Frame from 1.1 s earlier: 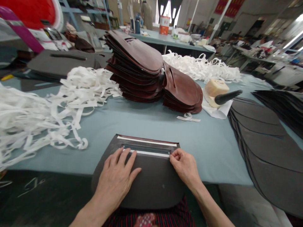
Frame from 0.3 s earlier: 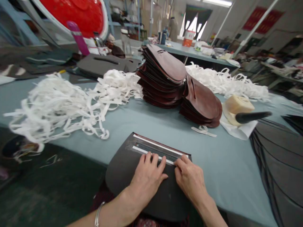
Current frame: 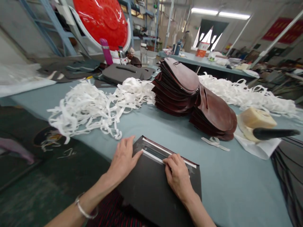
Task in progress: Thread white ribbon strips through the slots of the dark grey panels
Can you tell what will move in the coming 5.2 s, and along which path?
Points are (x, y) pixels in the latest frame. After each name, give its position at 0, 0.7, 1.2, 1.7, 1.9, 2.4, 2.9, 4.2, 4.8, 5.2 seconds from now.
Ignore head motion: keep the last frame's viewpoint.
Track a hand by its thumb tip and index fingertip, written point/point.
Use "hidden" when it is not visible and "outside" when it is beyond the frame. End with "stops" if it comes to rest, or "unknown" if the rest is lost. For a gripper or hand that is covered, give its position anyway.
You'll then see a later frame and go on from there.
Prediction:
dark grey slotted panel with brown face: (156, 180) (150, 167) (148, 167) (152, 173) (151, 173) (150, 172) (150, 172) (146, 165) (151, 174) (151, 172)
white ribbon strip: (154, 158) (153, 146) (165, 158) (158, 152) (159, 154) (169, 163) (157, 152) (157, 152) (161, 156) (160, 155)
left hand: (140, 149)/(137, 138) (142, 140)/(141, 137) (141, 143)/(148, 137) (142, 143)/(148, 141) (142, 144)/(148, 142) (142, 144)/(148, 142) (143, 144)/(148, 142) (172, 180)/(178, 172) (152, 158)/(153, 146) (153, 160)/(155, 146)
right hand: (168, 163)/(163, 163) (168, 156)/(166, 159) (150, 141)/(145, 140) (175, 172)/(169, 165) (180, 176)/(174, 171) (153, 147)/(149, 144) (167, 165)/(163, 160) (182, 178)/(180, 173) (181, 179)/(174, 171) (181, 179)/(173, 171)

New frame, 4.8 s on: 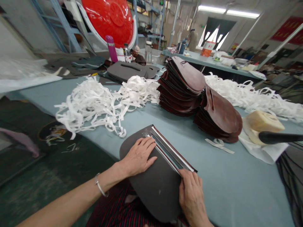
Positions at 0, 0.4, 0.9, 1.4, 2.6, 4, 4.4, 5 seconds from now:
dark grey slotted panel with brown face: (155, 173) (155, 171) (163, 163) (175, 152) (165, 147) stops
white ribbon strip: (165, 156) (164, 155) (169, 164) (162, 156) (163, 153) stops
white ribbon strip: hidden hidden hidden hidden (129, 131) (174, 162) (163, 152) (161, 160)
left hand: (156, 157)/(157, 145) (157, 160)/(159, 145) (167, 154)/(170, 149) (123, 135)/(132, 129) (120, 131)/(124, 129) (158, 153)/(157, 158) (148, 138)/(151, 139) (139, 147)/(138, 149)

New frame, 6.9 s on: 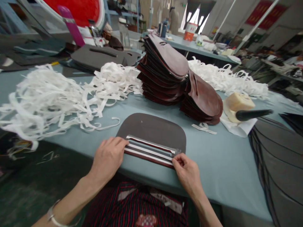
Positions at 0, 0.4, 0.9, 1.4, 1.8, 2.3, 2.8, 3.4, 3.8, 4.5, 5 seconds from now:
dark grey slotted panel with brown face: (151, 137) (151, 137) (153, 134) (150, 135) (149, 135) (151, 142) (150, 139) (154, 138) (157, 142) stops
white ribbon strip: (151, 143) (151, 143) (149, 139) (146, 137) (145, 137) (156, 144) (148, 140) (149, 139) (155, 143) stops
white ribbon strip: (150, 152) (149, 151) (148, 146) (145, 143) (144, 144) (160, 154) (145, 147) (148, 147) (161, 157) (151, 151) (152, 150)
left hand: (123, 147)/(128, 145) (131, 161)/(138, 148) (135, 153)/(139, 142) (131, 145)/(134, 137) (128, 143)/(129, 136) (127, 142)/(129, 133) (128, 142)/(132, 134) (129, 144)/(135, 138) (132, 145)/(138, 139) (138, 150)/(143, 141) (145, 151)/(147, 137)
right hand: (174, 159)/(175, 164) (176, 160)/(175, 164) (168, 156)/(163, 151) (162, 146)/(160, 151) (163, 146)/(162, 149) (138, 137)/(133, 138) (164, 160)/(157, 153) (167, 158)/(160, 152) (141, 147)/(138, 143) (168, 167)/(163, 159) (167, 167)/(161, 158)

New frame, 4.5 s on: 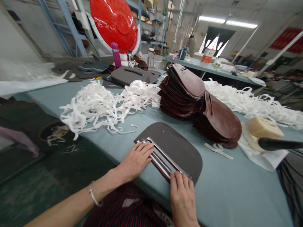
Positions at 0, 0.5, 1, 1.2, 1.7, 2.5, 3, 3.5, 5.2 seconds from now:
dark grey slotted panel with brown face: (170, 154) (171, 155) (170, 153) (170, 156) (169, 156) (168, 157) (199, 131) (228, 107) (223, 114)
white ribbon strip: (164, 155) (165, 154) (165, 154) (162, 151) (171, 161) (167, 161) hidden hidden hidden
white ribbon strip: (162, 162) (163, 161) (162, 161) (158, 157) (173, 174) (163, 167) hidden hidden hidden
left hand: (151, 158)/(155, 151) (156, 161)/(159, 148) (151, 153)/(154, 142) (150, 154)/(154, 143) (149, 153)/(155, 144) (148, 167)/(155, 151) unknown
right hand: (176, 183)/(172, 173) (175, 183)/(171, 171) (179, 182)/(173, 180) (168, 169)/(163, 163) (155, 155)/(154, 147) (170, 191)/(175, 179) unknown

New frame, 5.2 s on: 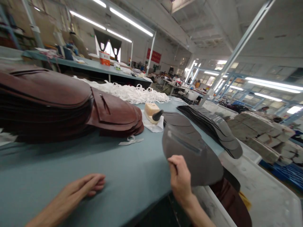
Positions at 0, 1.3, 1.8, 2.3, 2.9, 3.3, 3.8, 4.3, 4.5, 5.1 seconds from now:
dark grey slotted panel: (192, 154) outside outside outside outside outside outside outside outside outside
right hand: (175, 163)/(170, 161) (107, 196)/(103, 189) (98, 213)/(95, 206) outside (99, 213)/(95, 206) (100, 201)/(105, 186) (110, 171)/(118, 161) (7, 226)/(9, 205) outside outside

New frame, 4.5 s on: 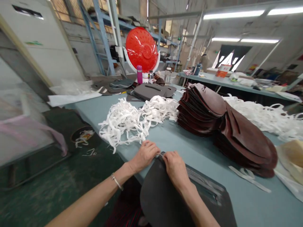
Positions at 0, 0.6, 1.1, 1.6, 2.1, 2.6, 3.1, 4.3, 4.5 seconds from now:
dark grey slotted panel: (185, 199) (185, 199) (185, 199) (185, 199) (185, 199) (185, 199) (185, 199) (179, 194) (176, 189)
white ribbon strip: (160, 154) (174, 172) (188, 189) (189, 184) (190, 184) (190, 184) (189, 184) (177, 170) (178, 165)
left hand: (158, 154)/(159, 154) (174, 173)/(177, 167) (169, 175)/(166, 177) (165, 168)/(164, 172) (164, 168)/(163, 171) (164, 179)/(169, 175) (171, 194)/(180, 178) (165, 157)/(166, 147) (165, 149)/(165, 140)
right hand: (165, 158)/(162, 159) (180, 179)/(178, 184) (211, 204)/(216, 217) (218, 203)/(218, 210) (220, 201)/(219, 209) (222, 201)/(220, 209) (222, 206)/(222, 212) (188, 179)/(185, 177) (191, 179)/(190, 182)

